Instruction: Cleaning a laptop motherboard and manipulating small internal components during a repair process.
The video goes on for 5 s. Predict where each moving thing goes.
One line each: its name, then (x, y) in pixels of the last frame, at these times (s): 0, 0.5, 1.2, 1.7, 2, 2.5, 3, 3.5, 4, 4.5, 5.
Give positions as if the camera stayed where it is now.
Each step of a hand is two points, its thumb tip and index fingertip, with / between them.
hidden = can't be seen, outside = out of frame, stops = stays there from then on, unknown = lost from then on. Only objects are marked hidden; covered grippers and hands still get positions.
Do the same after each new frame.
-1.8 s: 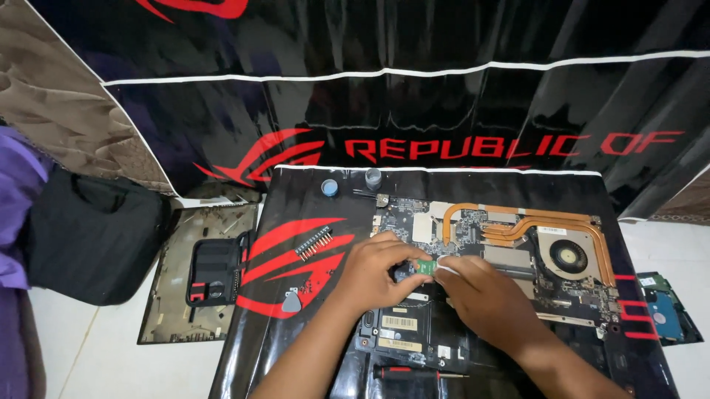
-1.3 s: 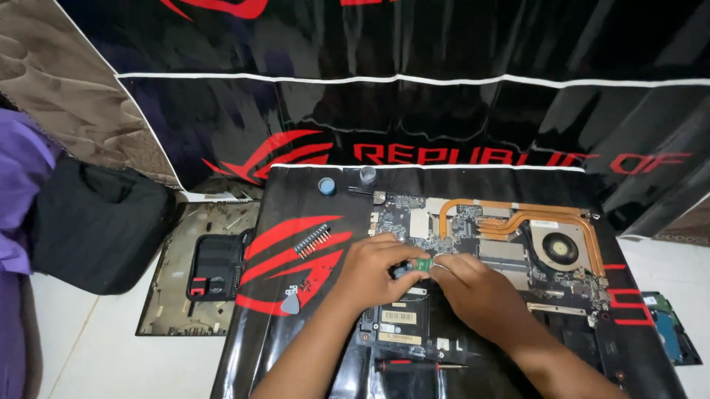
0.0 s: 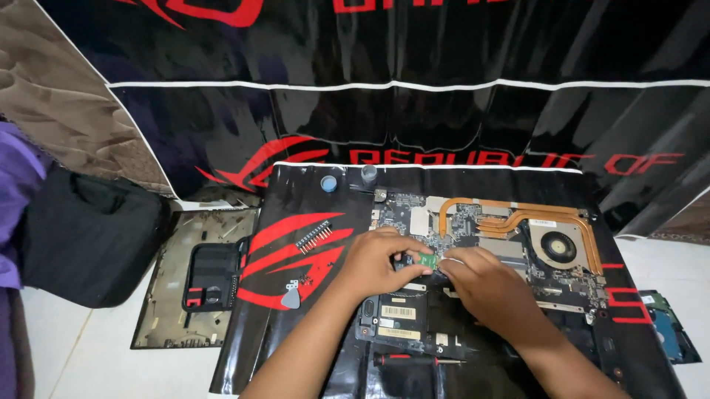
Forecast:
right hand: (454, 278)/(444, 262) (440, 282)/(437, 264) (437, 285)/(436, 266) (437, 285)/(435, 266) (437, 287)/(436, 267) (439, 286)/(434, 267) (446, 273)/(440, 261) (447, 275)/(441, 264) stops

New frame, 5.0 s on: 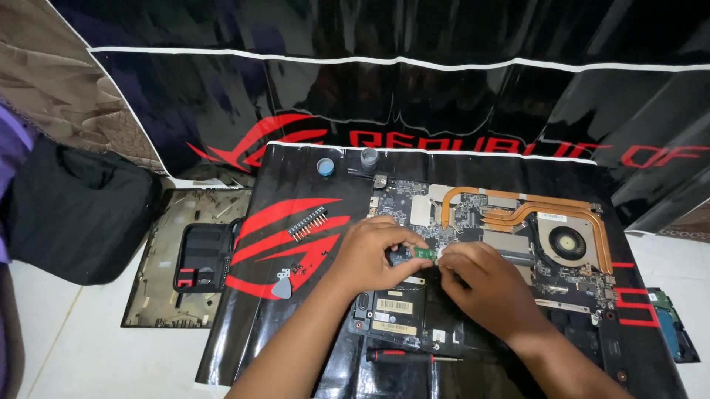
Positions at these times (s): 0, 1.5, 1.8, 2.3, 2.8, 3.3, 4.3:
small green circuit board (SSD): (419, 253) (421, 242) (414, 247) (409, 238) (418, 246) (411, 243) (405, 244)
crumpled white tissue: (439, 255) hidden hidden hidden hidden hidden (429, 236)
left hand: (428, 264)/(422, 246) (421, 254)/(426, 236) (417, 256)/(422, 241) (412, 251)/(416, 235) (423, 262)/(426, 245) (415, 259)/(420, 241) (411, 252)/(415, 235)
right hand: (447, 272)/(443, 261) (449, 260)/(451, 255) (485, 265)/(487, 265) (438, 254)/(430, 249) (434, 262)/(434, 257) (430, 259)/(427, 259) (429, 253)/(423, 244)

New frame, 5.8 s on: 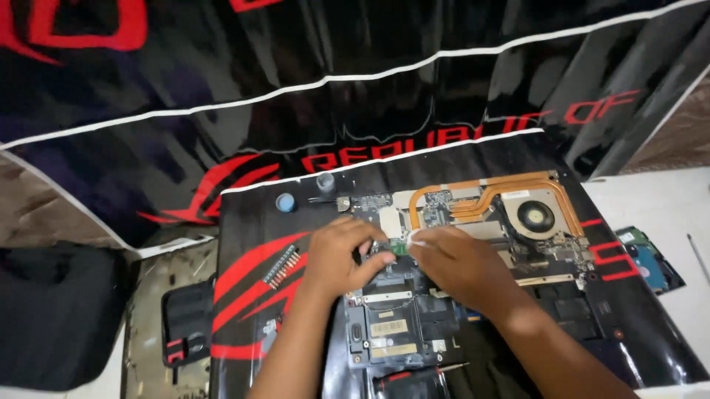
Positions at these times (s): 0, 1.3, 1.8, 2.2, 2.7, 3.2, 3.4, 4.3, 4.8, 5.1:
small green circuit board (SSD): (394, 248) (366, 222) (368, 219) (375, 224) (383, 232) (386, 241) (391, 243) (376, 238) (385, 232) (384, 230)
crumpled white tissue: (415, 237) hidden hidden (426, 246) (414, 243) hidden hidden (450, 246) (522, 214) (452, 202)
left hand: (397, 255)/(384, 244) (368, 229)/(362, 227) (371, 228)/(363, 227) (379, 235)/(369, 228) (380, 239)/(382, 220) (391, 248)/(391, 231) (393, 250)/(394, 226) (377, 240)/(381, 230) (380, 231)/(387, 223) (381, 231)/(384, 224)
right hand: (417, 252)/(407, 243) (396, 276)/(388, 273) (419, 255)/(410, 249) (429, 239)/(418, 236) (423, 245)/(417, 239) (414, 248)/(402, 239) (415, 249)/(407, 238) (445, 247)/(444, 235) (516, 219)/(522, 222) (454, 207)/(447, 177)

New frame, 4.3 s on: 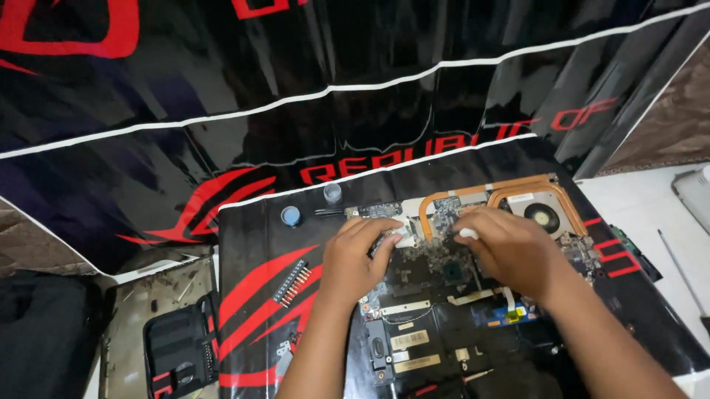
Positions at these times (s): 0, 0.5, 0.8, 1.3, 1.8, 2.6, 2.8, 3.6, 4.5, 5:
small green circuit board (SSD): (397, 233) (404, 225) (402, 224) (393, 226) (399, 226) (394, 228) (393, 230) (391, 230) (386, 224) (385, 223)
crumpled white tissue: (467, 234) (537, 194) (477, 186) (417, 225) (419, 226) (414, 226) (412, 226) (407, 230) stops
left hand: (398, 234)/(401, 224) (399, 226)/(405, 217) (399, 226)/(402, 217) (392, 229)/(395, 220) (397, 230)/(400, 221) (395, 230)/(397, 227) (392, 235)/(393, 230) (390, 232)/(389, 224) (386, 222)/(386, 221) (390, 226)/(389, 222)
right hand: (461, 236)/(459, 224) (532, 199)/(534, 202) (478, 192)/(467, 163) (418, 225)/(412, 216) (413, 227)/(409, 223) (409, 228)/(406, 221) stops

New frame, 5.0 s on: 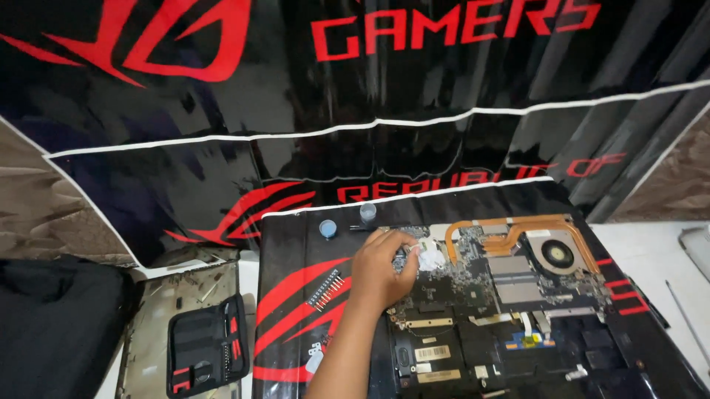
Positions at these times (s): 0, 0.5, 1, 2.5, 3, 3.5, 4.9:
small green circuit board (SSD): (413, 247) (410, 246) (399, 244) (420, 245) stops
crumpled white tissue: (432, 257) (432, 257) (414, 261) (430, 252) stops
left hand: (417, 251)/(417, 247) (411, 246)/(412, 246) (400, 243)/(401, 241) (416, 248)/(420, 248) (415, 247)/(418, 246) (414, 243)/(415, 243) (415, 241)/(416, 240)

